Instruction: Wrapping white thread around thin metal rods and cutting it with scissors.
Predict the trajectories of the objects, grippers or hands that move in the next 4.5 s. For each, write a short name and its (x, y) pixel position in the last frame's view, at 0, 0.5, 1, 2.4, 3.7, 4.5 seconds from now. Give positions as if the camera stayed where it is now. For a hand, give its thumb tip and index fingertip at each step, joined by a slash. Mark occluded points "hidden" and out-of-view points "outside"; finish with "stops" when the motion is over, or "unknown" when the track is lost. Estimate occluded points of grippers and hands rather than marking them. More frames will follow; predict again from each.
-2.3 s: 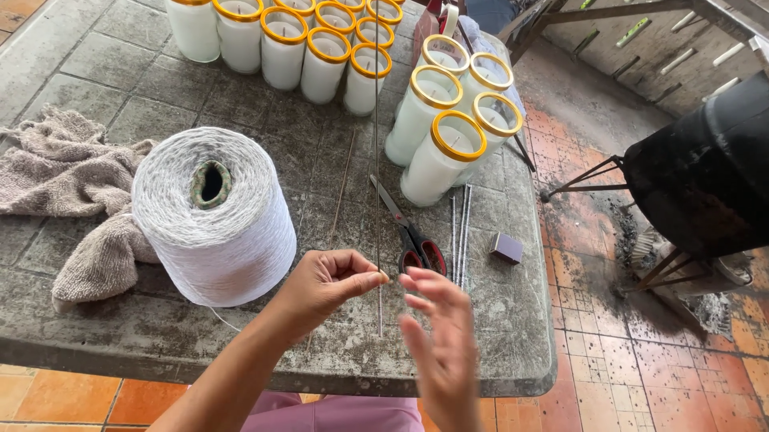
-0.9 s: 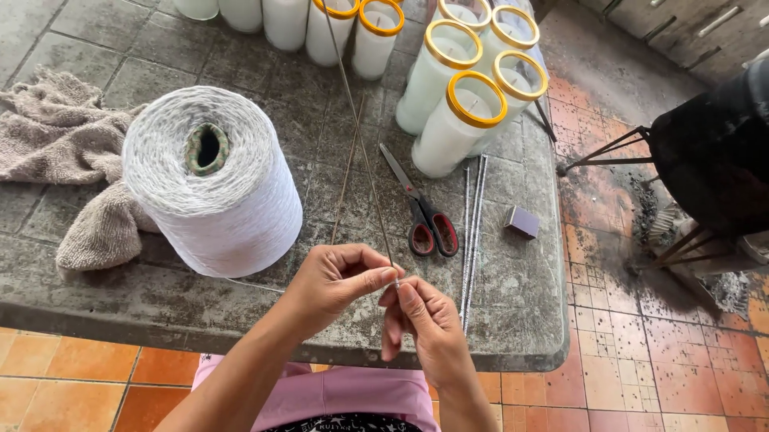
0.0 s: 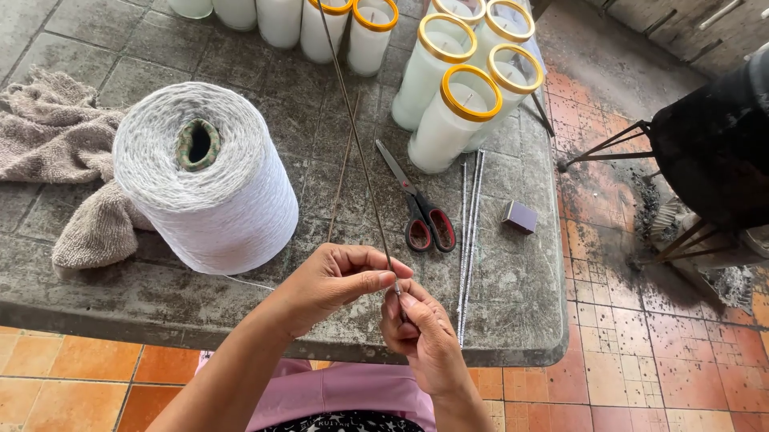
thin metal rod: (364, 162) (363, 161) (369, 162) (356, 159) (347, 169) (381, 181)
left hand: (394, 280)/(408, 277) (393, 276)/(407, 271) (388, 272)/(397, 273) stops
right hand: (403, 298)/(391, 313) (389, 290)/(385, 275) (401, 285)/(383, 303) (400, 293)/(388, 317) (394, 283)/(385, 278) (389, 284)/(380, 292)

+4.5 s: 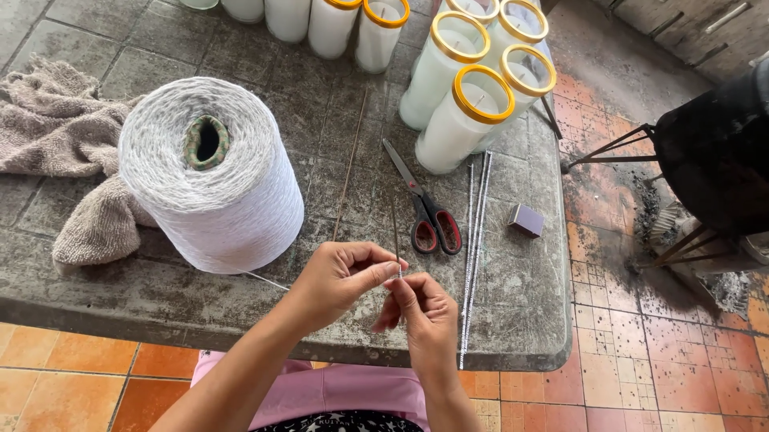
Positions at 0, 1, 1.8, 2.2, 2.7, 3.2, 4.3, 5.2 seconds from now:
thin metal rod: (389, 180) (370, 186) (373, 173) (346, 173) (353, 178) (381, 183) hidden hidden
white thread strand: (269, 281) (270, 279) (252, 274) (252, 274) (255, 270) (259, 266) (388, 264) (373, 265)
left hand: (397, 270)/(400, 273) (391, 275)/(392, 280) (388, 282)/(392, 287) (388, 280)/(389, 284) (387, 277)/(387, 282) (392, 272)/(401, 272) (361, 286)/(363, 287) (328, 249)/(337, 245)
right hand: (396, 284)/(386, 292) (387, 284)/(387, 291) (395, 294)/(384, 307) (395, 292)/(389, 300) (394, 286)/(385, 296) (401, 285)/(386, 299) (432, 250)/(422, 275) (457, 236)/(446, 264)

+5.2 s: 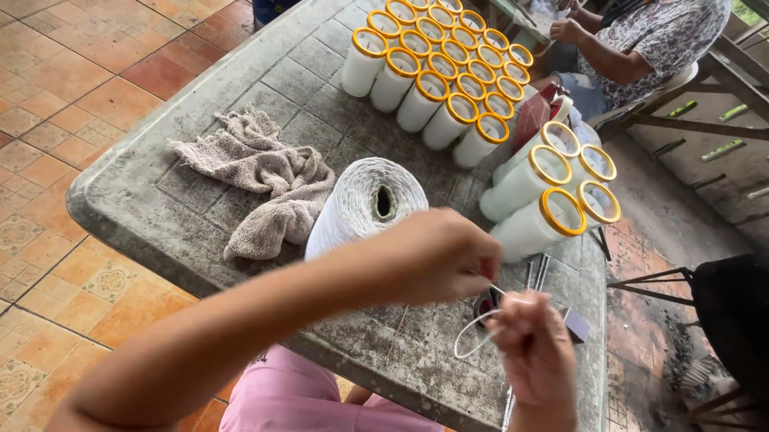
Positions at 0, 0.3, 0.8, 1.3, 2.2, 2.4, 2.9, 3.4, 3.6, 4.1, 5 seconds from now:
thin metal rod: hidden hidden hidden (694, 239) (566, 271) (537, 278) (647, 308) (759, 338) (727, 321) (661, 286) (722, 240)
white thread strand: (490, 306) (475, 247) (476, 249) (526, 313) (466, 259) (469, 304) (468, 288) (541, 348) (491, 305) (525, 342) (448, 309)
left hand: (478, 283)/(481, 282) (336, 157)/(347, 173) (420, 194)/(430, 197) (456, 342)/(478, 358) (415, 151)/(431, 142) (511, 288)/(520, 292) (347, 269)/(344, 280) (372, 358)/(363, 363) (238, 191)/(254, 199) (483, 272)/(485, 288) (264, 279)/(260, 252)
right hand: (551, 304)/(537, 324) (610, 309)/(588, 324) (551, 287)/(525, 308) (610, 303)/(589, 328) (532, 293)/(511, 308) (525, 304)/(503, 333) (530, 322)/(513, 341) (706, 361)/(694, 368) (572, 332)/(550, 336) (623, 353)/(587, 363) (649, 333)/(617, 347)

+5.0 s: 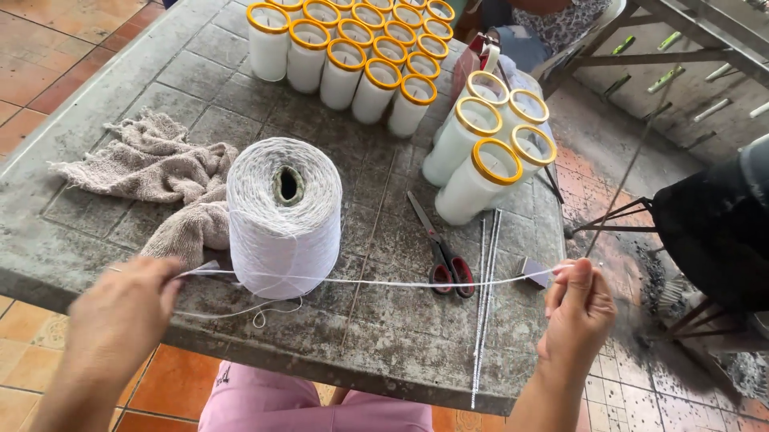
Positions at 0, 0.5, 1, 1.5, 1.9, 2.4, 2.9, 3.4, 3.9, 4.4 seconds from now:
thin metal rod: (634, 156) (445, 179) (431, 198) (417, 217) (407, 232) (422, 201) (415, 179) (412, 184) (400, 206) (412, 190)
white thread strand: (384, 283) (320, 308) (460, 385) (297, 349) (374, 361) (300, 321) (339, 353) stops
left hand: (187, 294)/(177, 266) (464, 312)/(463, 272) (360, 408)/(348, 428) (256, 290)/(272, 281) (363, 322)/(363, 296) (422, 299)/(432, 286) (413, 287)/(415, 280) (410, 285)/(412, 280) stops
right hand: (583, 264)/(557, 285) (463, 295)/(451, 321) (569, 271)/(543, 276) (516, 266)/(498, 289) (420, 288)/(409, 317) (429, 291)/(422, 318) (415, 295)/(420, 301) (415, 293)/(402, 298) (417, 295)/(399, 305) (415, 299)/(397, 307)

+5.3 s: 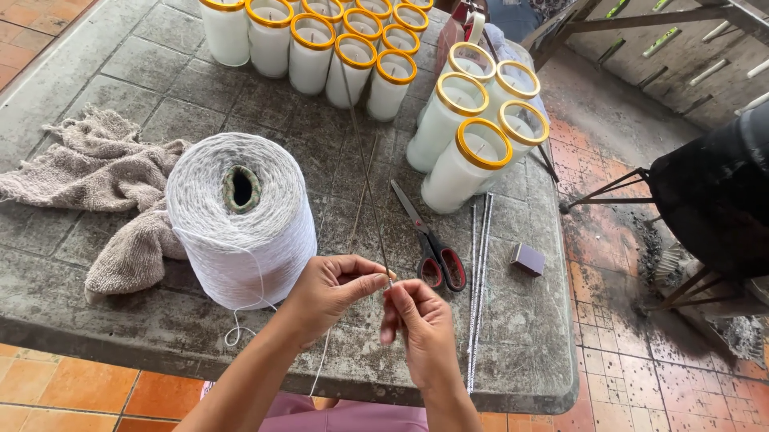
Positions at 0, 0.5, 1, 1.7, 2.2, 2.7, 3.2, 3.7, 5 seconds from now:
thin metal rod: (367, 180) (389, 179) (397, 217) (385, 187) (387, 201) (394, 215) (384, 212) (389, 205) (383, 210)
left hand: (385, 281)/(387, 276) (390, 286)/(393, 284) (390, 284)/(393, 281) (387, 282)/(389, 278) (393, 286)/(394, 283) (393, 286)/(396, 288) (391, 287)/(393, 287) (391, 296)/(391, 293) (389, 286)/(392, 283)
right hand: (393, 292)/(387, 298) (385, 296)/(390, 301) (382, 298)/(390, 299) (391, 295)/(380, 308) (403, 295)/(384, 309) (397, 302)/(383, 315) (394, 302)/(384, 316) (387, 308)/(390, 314) (400, 296)/(387, 312)

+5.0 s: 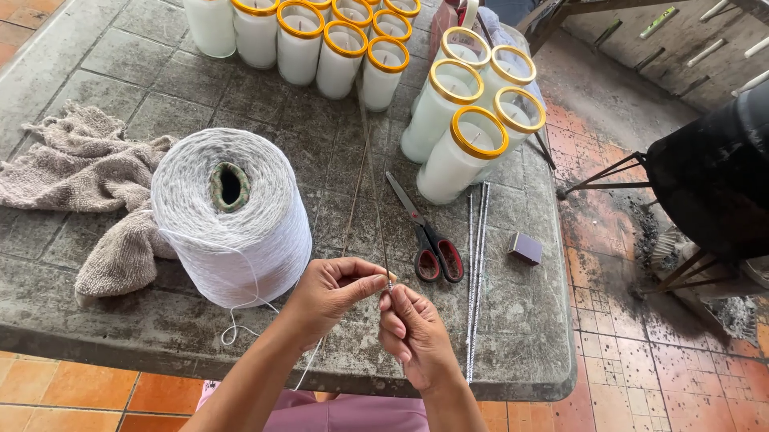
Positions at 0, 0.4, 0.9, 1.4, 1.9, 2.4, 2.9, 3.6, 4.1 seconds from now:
thin metal rod: (376, 204) (364, 181) (368, 201) (371, 215) (371, 203) (370, 202) (370, 208) (353, 210) (358, 211)
white thread strand: (310, 361) (307, 365) (310, 366) (303, 376) (303, 379) (314, 367) (311, 370) (314, 367) (319, 365)
left hand: (384, 282)/(386, 278) (382, 284)/(384, 278) (383, 291)/(384, 288) (386, 291)/(386, 289) (391, 289)/(398, 285) (391, 291)/(404, 273) (393, 287)/(376, 296) (386, 290)/(392, 277) (388, 294)/(399, 279)
right hand: (396, 291)/(382, 308) (385, 295)/(381, 291) (392, 300)/(387, 313) (392, 302)/(382, 309) (395, 298)/(382, 314) (401, 300)/(391, 323) (395, 303)/(385, 324) (394, 312)/(390, 333) (397, 318)/(393, 338)

